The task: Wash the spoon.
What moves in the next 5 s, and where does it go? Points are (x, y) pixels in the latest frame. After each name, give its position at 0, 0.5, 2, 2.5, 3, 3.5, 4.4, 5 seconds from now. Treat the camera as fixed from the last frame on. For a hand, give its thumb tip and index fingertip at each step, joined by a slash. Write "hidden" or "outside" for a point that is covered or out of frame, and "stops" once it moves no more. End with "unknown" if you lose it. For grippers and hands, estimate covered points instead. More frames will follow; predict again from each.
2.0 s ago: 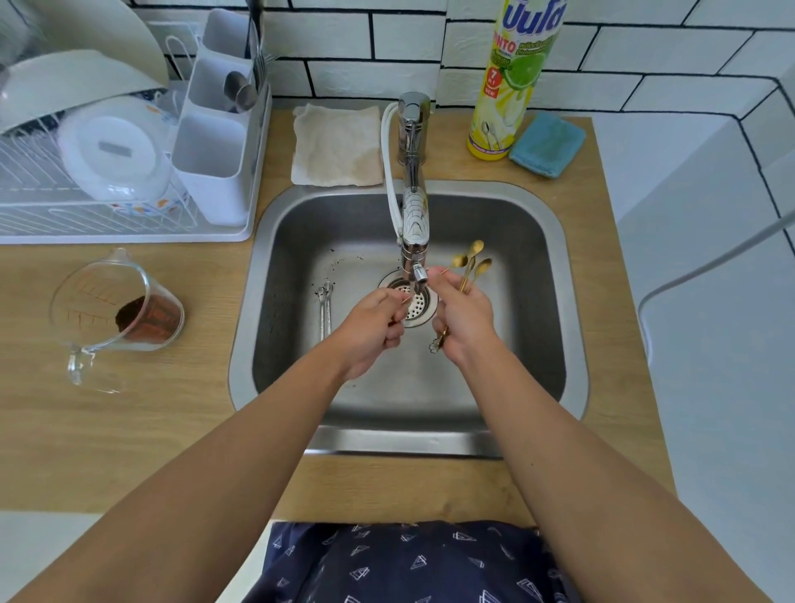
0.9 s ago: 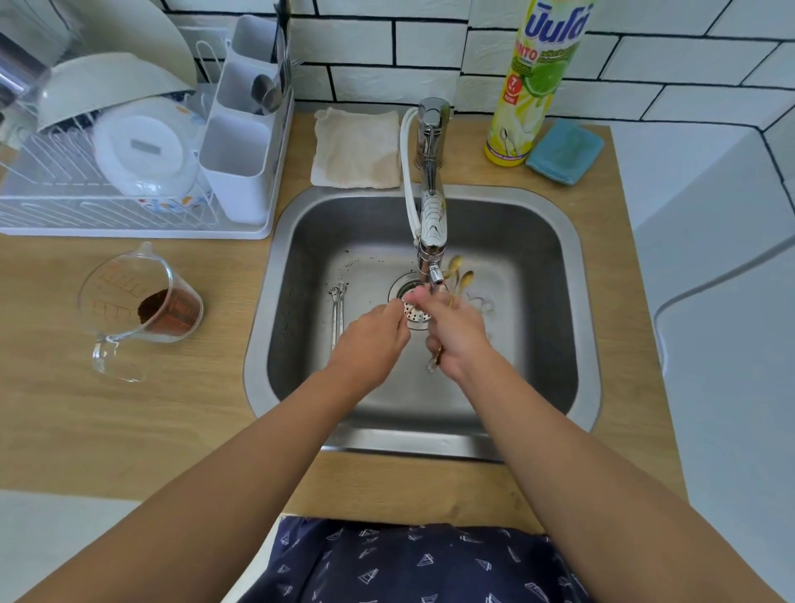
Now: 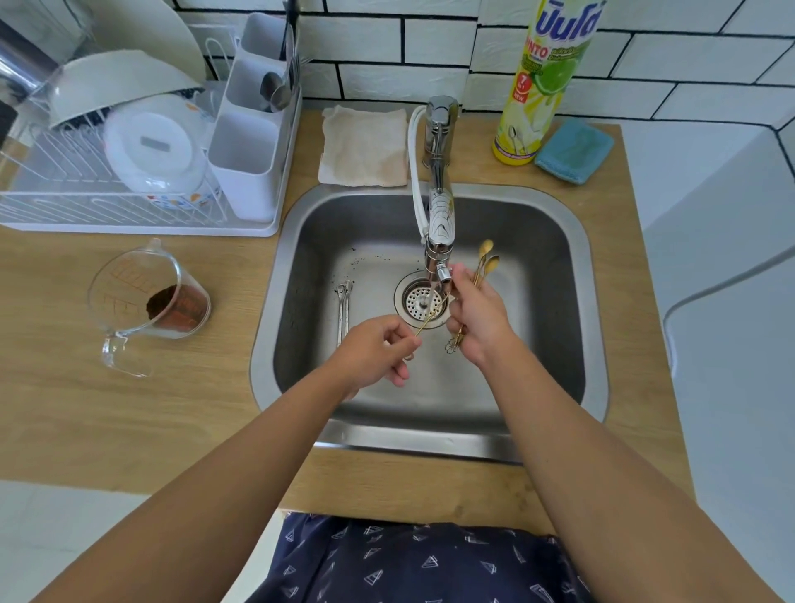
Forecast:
bunch of small gold spoons: (476, 281) (454, 298) (490, 312) (458, 303) (447, 304) (453, 300) (457, 300) (451, 299)
small gold spoon: (429, 317) (407, 327) hidden hidden hidden hidden hidden hidden
long silver spoon: (347, 311) (347, 311) (389, 320) (414, 323) (413, 323) (416, 324) (411, 320) (409, 319)
left hand: (417, 339)/(411, 348) (399, 345)/(401, 341) (383, 336)/(388, 347) (410, 326)/(406, 341) (406, 327)/(403, 338) (412, 331)/(406, 342) (408, 320)/(397, 337) (399, 325)/(396, 336)
right hand: (455, 268)/(445, 272) (422, 288)/(416, 300) (483, 289)/(469, 303) (412, 305)/(430, 292) (412, 300)/(418, 288) (421, 292)/(421, 294) (429, 292)/(423, 299) (419, 292)/(418, 295)

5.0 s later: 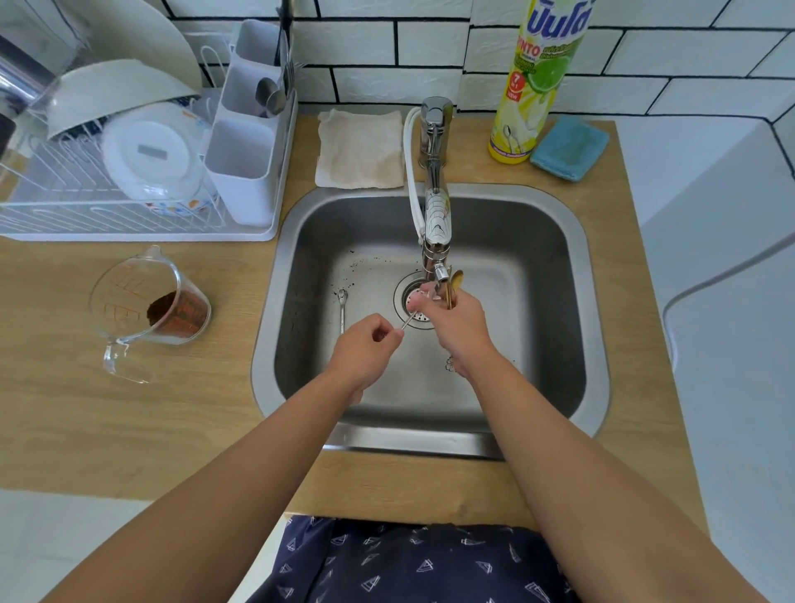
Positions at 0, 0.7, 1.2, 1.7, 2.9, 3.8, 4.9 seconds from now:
bunch of small gold spoons: (450, 298) (552, 287) (461, 305) (465, 296) (530, 290) (444, 312) (489, 310)
long silver spoon: (409, 320) (484, 280) (442, 301) (411, 311) (475, 283) (417, 314) (489, 305)
long silver spoon: (343, 316) (343, 316) (343, 316) (343, 316) (343, 316) (343, 316) (382, 375)
left hand: (399, 325)/(396, 337) (440, 278)/(453, 285) (411, 307)/(417, 329) (390, 323)/(400, 340) (432, 285)/(443, 300) (416, 323)/(426, 341) (404, 337)/(407, 346)
right hand: (418, 292)/(417, 295) (531, 262)/(521, 275) (423, 300)/(427, 312) (426, 289)/(423, 300) (503, 271)/(499, 282) (425, 283)/(411, 292) (454, 294)/(452, 304)

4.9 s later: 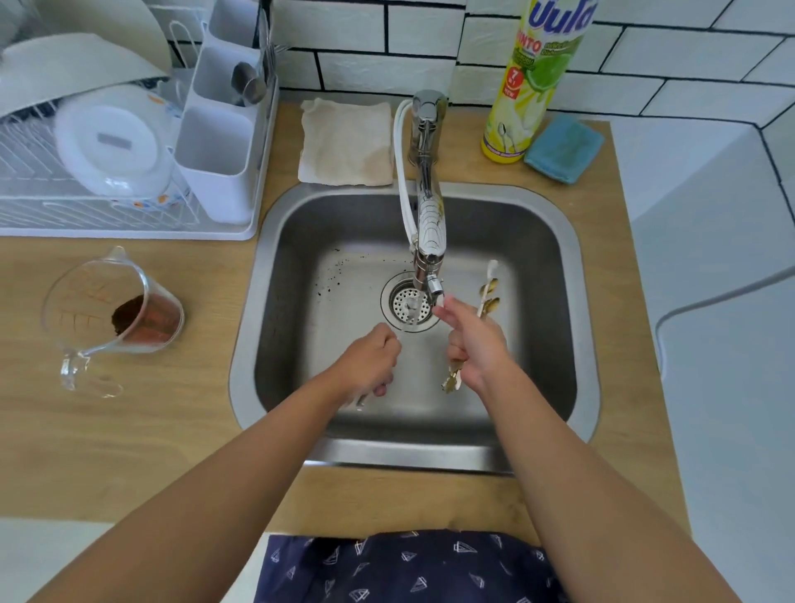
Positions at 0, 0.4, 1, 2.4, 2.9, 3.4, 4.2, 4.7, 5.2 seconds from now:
bunch of small gold spoons: (479, 316) (448, 311) (445, 307) (535, 294) (447, 307) (452, 309) (487, 298) (510, 299) (434, 316)
long silver spoon: (479, 311) (444, 309) (441, 302) (533, 291) (441, 307) (446, 307) (483, 294) (505, 297) (428, 323)
long silver spoon: (369, 385) (408, 332) (400, 330) (470, 294) (407, 320) (398, 322) (444, 293) (455, 292) (387, 336)
left hand: (392, 344)/(395, 352) (405, 339)/(410, 349) (392, 338)/(397, 348) (430, 284)/(440, 308) (395, 325)/(402, 343) (384, 329)/(381, 352) (428, 300)/(438, 307) (427, 295)/(429, 317) (368, 351)/(379, 367)
right hand: (444, 299)/(442, 309) (412, 307)/(418, 313) (424, 294)/(410, 309) (509, 264)/(502, 278) (402, 304)/(413, 297) (421, 298)/(412, 306) (459, 277)/(450, 285) (476, 278)/(484, 279) (408, 293)/(402, 306)

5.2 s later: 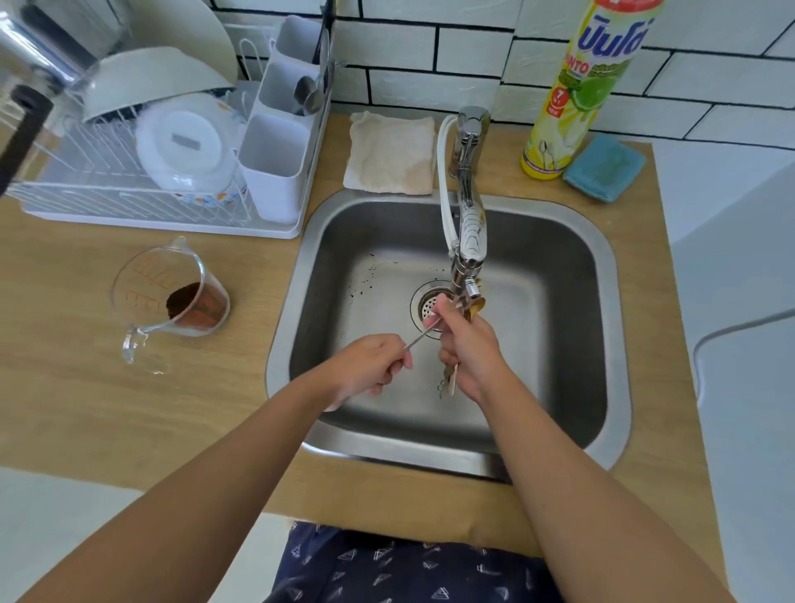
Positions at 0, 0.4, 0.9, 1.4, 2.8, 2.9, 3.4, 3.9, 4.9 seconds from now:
bunch of small gold spoons: (465, 323) (492, 330) (466, 321) (448, 336) (423, 328) (426, 325) (427, 329) (427, 331) (433, 340)
long silver spoon: (458, 329) (496, 322) hidden hidden hidden hidden hidden hidden hidden
long silver spoon: (420, 337) (466, 332) hidden hidden hidden hidden hidden hidden hidden
left hand: (398, 352)/(408, 368) (454, 338)/(456, 348) (463, 334)/(466, 342) (449, 354)/(458, 349) (428, 337)/(436, 352) (431, 335)/(439, 352) (428, 336)/(441, 352) (431, 331)/(445, 351) (432, 343)/(445, 356)
right hand: (440, 299)/(434, 311) (493, 297)/(494, 316) (463, 286)/(444, 305) (442, 308)/(431, 315) (451, 317)/(447, 301) (446, 313)/(444, 305) (455, 301)/(442, 302) (448, 306)/(441, 304) (452, 304)/(445, 297)

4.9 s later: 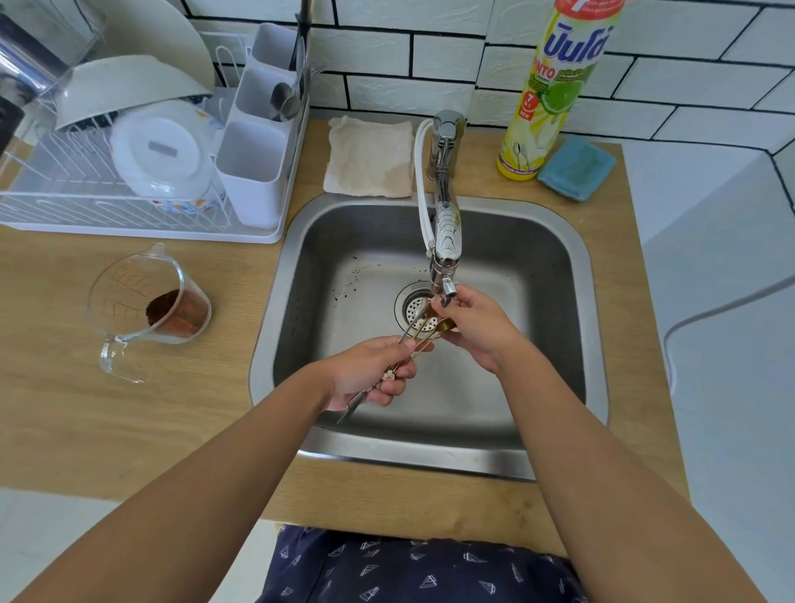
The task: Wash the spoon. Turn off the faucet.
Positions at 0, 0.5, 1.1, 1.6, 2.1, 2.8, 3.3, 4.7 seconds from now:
bunch of small gold spoons: (416, 339) (428, 320) (408, 321) (483, 300) (481, 298) (408, 318) (407, 331) (366, 277)
left hand: (415, 343)/(428, 355) (429, 328)/(415, 349) (412, 338)/(395, 354) (465, 288)/(459, 315) (450, 289)/(454, 293) (405, 334)/(392, 352) (414, 346)/(426, 354) (365, 307)/(357, 312)
right hand: (433, 304)/(427, 297) (459, 270)/(433, 291) (423, 297)/(421, 290) (508, 280)/(506, 281) (506, 278)/(500, 278) (425, 297)/(413, 288) (428, 299)/(421, 300) (477, 316)/(484, 315)

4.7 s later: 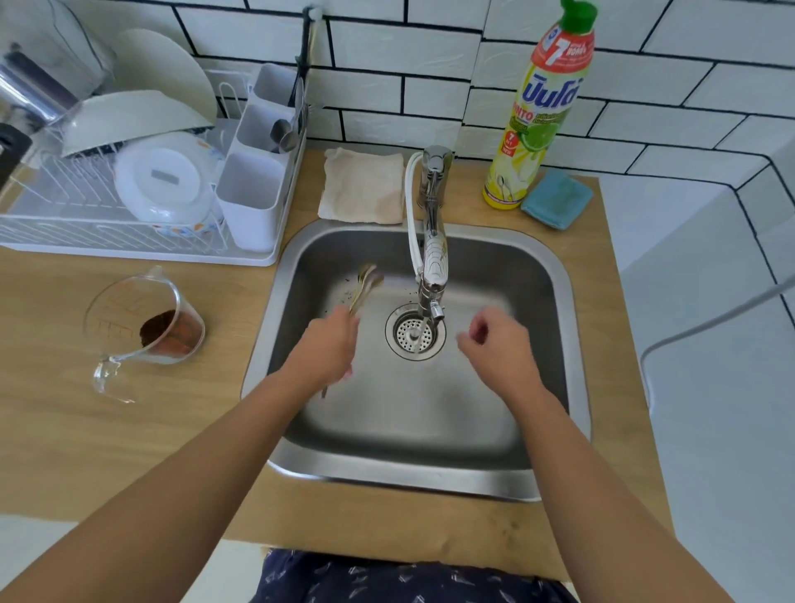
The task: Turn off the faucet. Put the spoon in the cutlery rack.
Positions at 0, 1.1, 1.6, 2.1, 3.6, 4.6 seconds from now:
bunch of small gold spoons: (358, 300) (346, 334) (325, 261) (344, 366) (425, 347) (446, 345)
left hand: (356, 329)/(348, 333) (341, 343)/(338, 365) (331, 280)/(329, 302) (324, 371)/(324, 379) (403, 347)/(404, 379) (342, 301)/(381, 324)
right hand: (464, 338)/(471, 337) (467, 238)/(458, 210) (500, 306)/(506, 312) (462, 375)/(465, 350) (438, 323)/(431, 329) (451, 327)/(434, 337)

